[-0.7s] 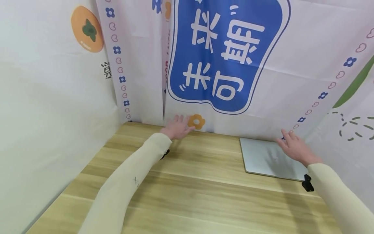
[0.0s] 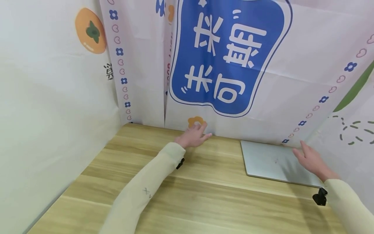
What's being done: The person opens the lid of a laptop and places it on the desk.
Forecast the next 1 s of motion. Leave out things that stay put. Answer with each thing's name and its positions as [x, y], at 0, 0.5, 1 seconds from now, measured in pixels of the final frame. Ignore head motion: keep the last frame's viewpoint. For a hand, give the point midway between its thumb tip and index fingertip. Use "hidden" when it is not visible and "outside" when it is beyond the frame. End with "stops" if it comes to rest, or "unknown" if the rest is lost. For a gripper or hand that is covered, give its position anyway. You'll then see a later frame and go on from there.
left hand: [205, 129] [216, 136] [223, 144]
right hand: [292, 143] [299, 152] [302, 159]

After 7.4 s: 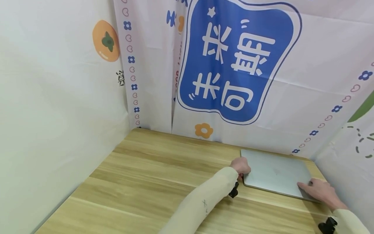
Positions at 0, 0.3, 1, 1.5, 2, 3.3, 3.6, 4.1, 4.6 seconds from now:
silver laptop: [276, 172] [273, 172] [268, 172] [264, 172] [261, 172] [250, 172] [248, 172] [246, 173] [243, 173]
left hand: [240, 169] [237, 168] [231, 170] [227, 169] [224, 169] [213, 170] [211, 171] [208, 172] [206, 171]

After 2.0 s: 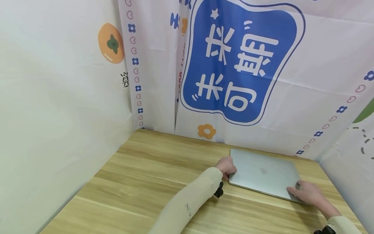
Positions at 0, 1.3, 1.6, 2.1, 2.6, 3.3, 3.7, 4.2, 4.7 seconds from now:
silver laptop: [264, 173] [253, 172] [252, 173] [249, 174] [246, 174] [243, 174] [238, 174] [233, 173] [228, 173]
left hand: [227, 170] [216, 170] [214, 171] [211, 173] [209, 172] [205, 173] [201, 173] [195, 172] [191, 173]
right hand: [287, 186] [275, 185] [274, 185] [271, 186] [269, 186] [265, 186] [260, 187] [254, 187] [249, 188]

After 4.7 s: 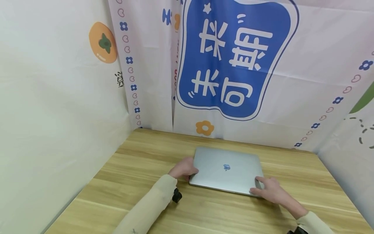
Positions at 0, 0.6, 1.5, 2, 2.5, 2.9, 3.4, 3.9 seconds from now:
silver laptop: [227, 169] [218, 170] [217, 172] stops
left hand: [190, 171] [181, 170] [180, 172] [181, 174] [181, 177] [183, 176] stops
right hand: [248, 183] [239, 185] [238, 189] [241, 191] [243, 191] [244, 192] [243, 193] [239, 195]

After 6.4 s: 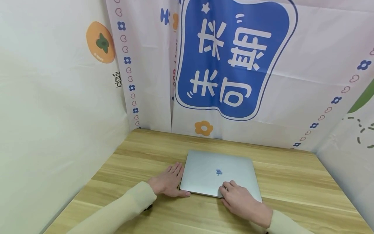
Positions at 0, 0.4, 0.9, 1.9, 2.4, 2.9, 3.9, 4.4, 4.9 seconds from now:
right hand: [216, 195] [215, 193] [213, 192] [213, 190] [214, 189] [214, 188] [214, 185] stops

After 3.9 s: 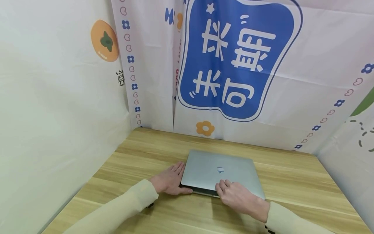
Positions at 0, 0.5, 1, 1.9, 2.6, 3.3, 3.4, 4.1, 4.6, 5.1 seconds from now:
right hand: [216, 186] [215, 184] [216, 184] [219, 180] [220, 175] [222, 167] [222, 167] [222, 163] stops

